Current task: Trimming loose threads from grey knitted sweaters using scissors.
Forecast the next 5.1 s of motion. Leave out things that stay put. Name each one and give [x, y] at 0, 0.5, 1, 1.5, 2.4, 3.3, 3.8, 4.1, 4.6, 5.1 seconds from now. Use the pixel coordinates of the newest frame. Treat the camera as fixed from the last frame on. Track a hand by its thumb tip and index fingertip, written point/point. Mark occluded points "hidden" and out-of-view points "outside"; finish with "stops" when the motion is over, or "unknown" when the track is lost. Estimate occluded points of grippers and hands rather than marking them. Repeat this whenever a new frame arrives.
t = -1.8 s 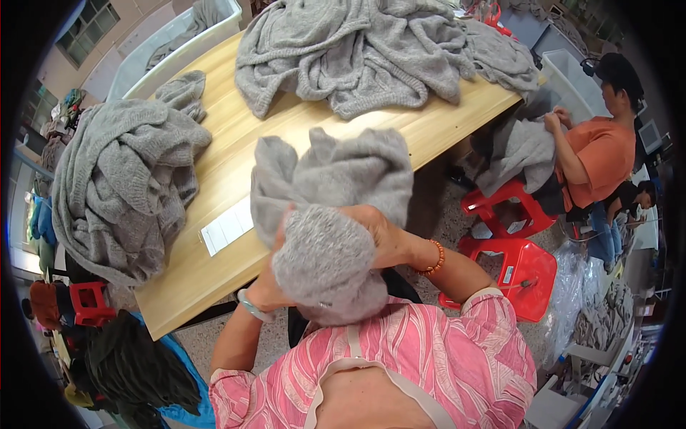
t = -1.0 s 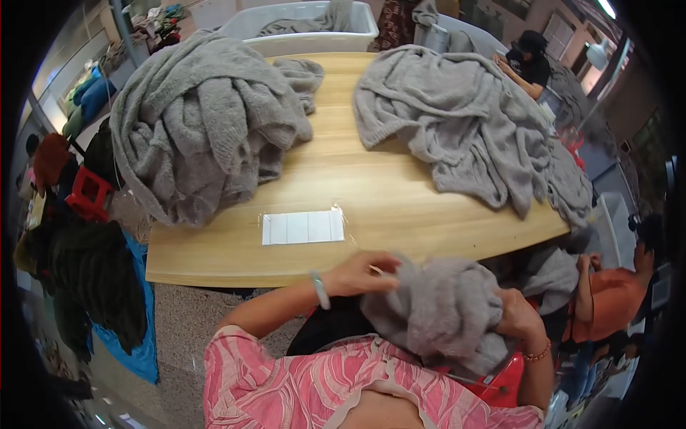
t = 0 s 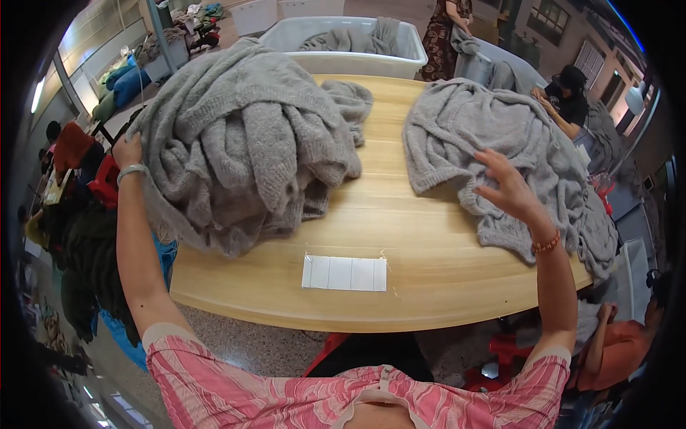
grey knitted sweater with buttons: [236, 118] [307, 209] [399, 262] [467, 278] [440, 254] [408, 248] [431, 242] [459, 257] [417, 266] [433, 272]
left hand: [139, 129]/[127, 129] [443, 345]/[447, 340] [395, 213]/[430, 197] [479, 230]/[484, 226] [306, 288]/[310, 262] [333, 226]/[323, 207] [368, 300]/[381, 291] [391, 274]/[385, 251] [342, 199]/[346, 189] [392, 292]/[404, 278]
right hand: [481, 189]/[479, 152] [430, 242]/[433, 198] [465, 280]/[459, 270] [543, 358]/[545, 335] [531, 305]/[526, 302] [445, 172]/[447, 157] [498, 176]/[494, 165] [534, 211]/[537, 202] [477, 199]/[474, 198] [519, 263]/[520, 248]

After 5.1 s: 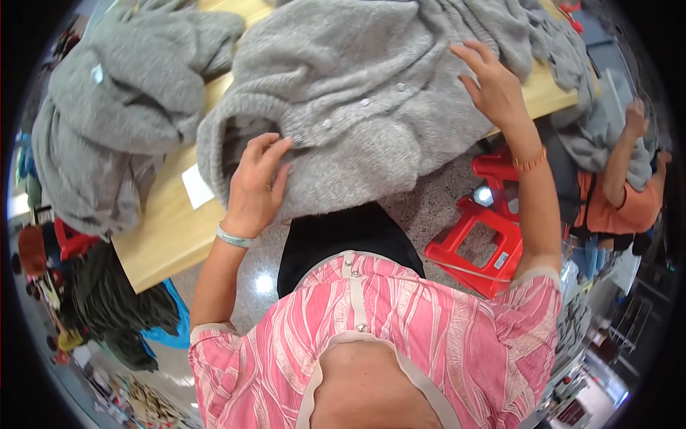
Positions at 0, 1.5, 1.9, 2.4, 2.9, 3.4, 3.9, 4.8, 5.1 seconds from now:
grey knitted sweater with buttons: [348, 113] [351, 108] [353, 107] [372, 94] [370, 89] [367, 84] [353, 88] [347, 105] [346, 104]
left hand: [283, 168]/[288, 145] [302, 199]/[300, 192] [300, 140]/[298, 148] [297, 158]/[292, 166] [290, 159]/[288, 166] [296, 187]/[287, 166] [292, 174]/[295, 167] stops
right hand: [466, 72]/[458, 51] [320, 194]/[320, 180] [318, 207]/[317, 193] [308, 182]/[306, 164] [307, 176]/[303, 156] [308, 179]/[305, 157] [310, 181]/[309, 165] [318, 180]/[311, 165] [320, 177]/[310, 164]

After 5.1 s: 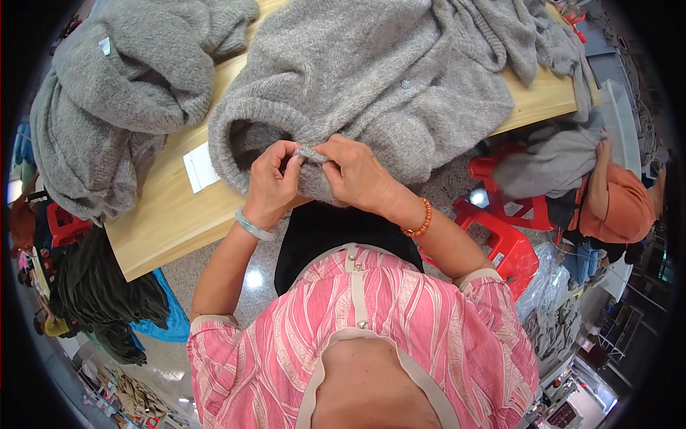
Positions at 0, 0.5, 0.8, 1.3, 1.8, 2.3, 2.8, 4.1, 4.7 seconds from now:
right hand: [328, 162]/[319, 149] [331, 161]/[321, 149] [331, 160]/[318, 151] [327, 164]/[322, 153] [323, 164]/[318, 161] [327, 151]/[331, 138] [321, 163]/[319, 151] [310, 162]/[308, 149] [309, 161]/[303, 148]

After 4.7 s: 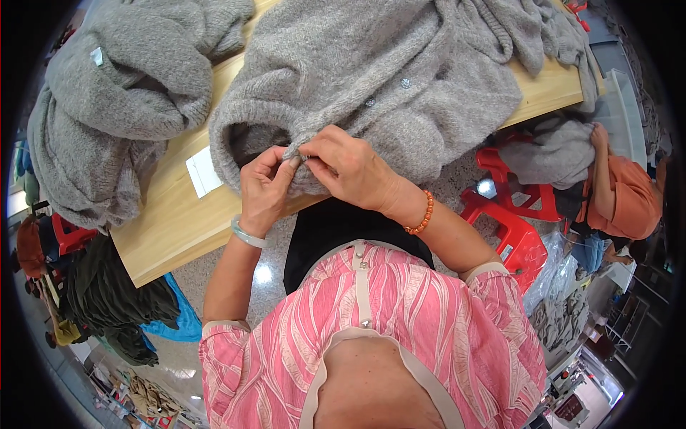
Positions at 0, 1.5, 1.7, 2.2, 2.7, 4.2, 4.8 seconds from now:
grey knitted sweater with buttons: [364, 86] [364, 87] [364, 87] [365, 89] [358, 98] [350, 81] [361, 76]
left hand: [295, 157]/[300, 158] [296, 160]/[297, 157] [296, 160]/[296, 158] [266, 149]/[275, 143] [238, 160]/[241, 153] [285, 168]/[290, 159] [287, 142]/[290, 137]
right hand: [315, 161]/[308, 148] [316, 157]/[312, 144] [312, 157]/[308, 140] [317, 165]/[311, 144] [372, 154]/[371, 147] [304, 174]/[302, 165] [299, 175]/[296, 166]

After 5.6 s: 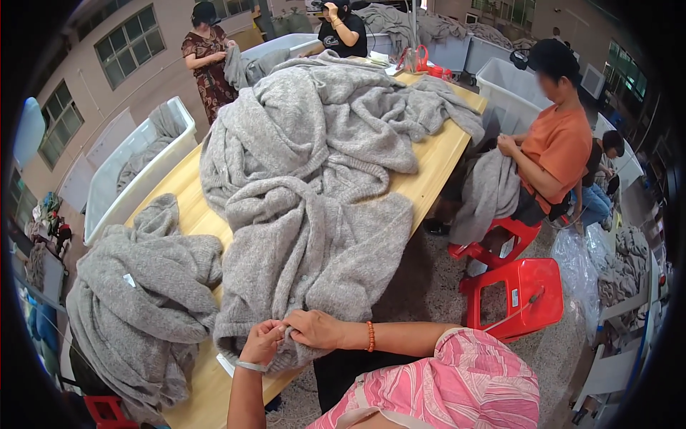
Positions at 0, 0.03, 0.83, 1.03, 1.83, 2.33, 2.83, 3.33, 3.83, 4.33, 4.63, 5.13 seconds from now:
grey knitted sweater with buttons: [305, 263] [305, 263] [306, 265] [304, 267] [298, 283] [299, 275] [304, 263] [304, 265] [303, 263] [305, 266] [303, 265] [300, 262]
left hand: [283, 329]/[283, 326] [283, 330]/[284, 326] [285, 337]/[285, 336] [285, 336]/[287, 336] [288, 347]/[288, 343] [281, 339]/[276, 325] [299, 342]/[296, 337] [287, 325]/[288, 315] [300, 320]/[297, 316] [292, 317]/[294, 318] [296, 329]/[293, 324] [289, 334]/[289, 330]
right hand: [293, 334]/[288, 323] [294, 333]/[289, 322] [299, 337]/[294, 334] [303, 336]/[297, 335] [302, 339]/[299, 340] [305, 324]/[304, 320] [302, 337]/[302, 331] [301, 334]/[299, 330] [307, 331]/[304, 324] [302, 327]/[296, 316] [301, 329]/[298, 321] [303, 335]/[300, 329]

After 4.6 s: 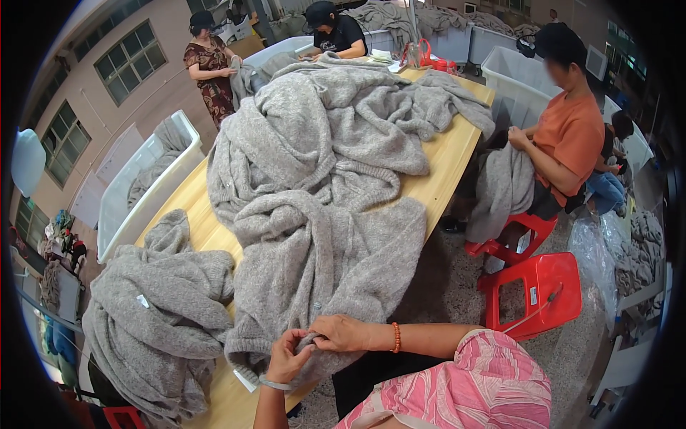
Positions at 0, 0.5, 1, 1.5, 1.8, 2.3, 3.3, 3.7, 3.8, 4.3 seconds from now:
grey knitted sweater with buttons: [316, 277] [313, 273] [314, 281] [311, 287] [312, 298] [309, 289] [317, 279] stops
left hand: [311, 341]/[308, 336] [304, 346]/[304, 342] [304, 355]/[306, 353] [307, 359]/[302, 357] [300, 352]/[296, 355] [301, 359]/[299, 360] [310, 347]/[300, 338] [320, 346]/[318, 340] [319, 345]/[319, 339] [310, 323]/[310, 317]
right hand: [317, 341]/[314, 333] [319, 346]/[316, 341] [319, 355]/[320, 351] [326, 357]/[329, 350] [334, 343]/[334, 339] [330, 337]/[330, 332] [329, 339]/[329, 335] [329, 344]/[327, 339] [330, 341]/[327, 335] [330, 340]/[330, 335]

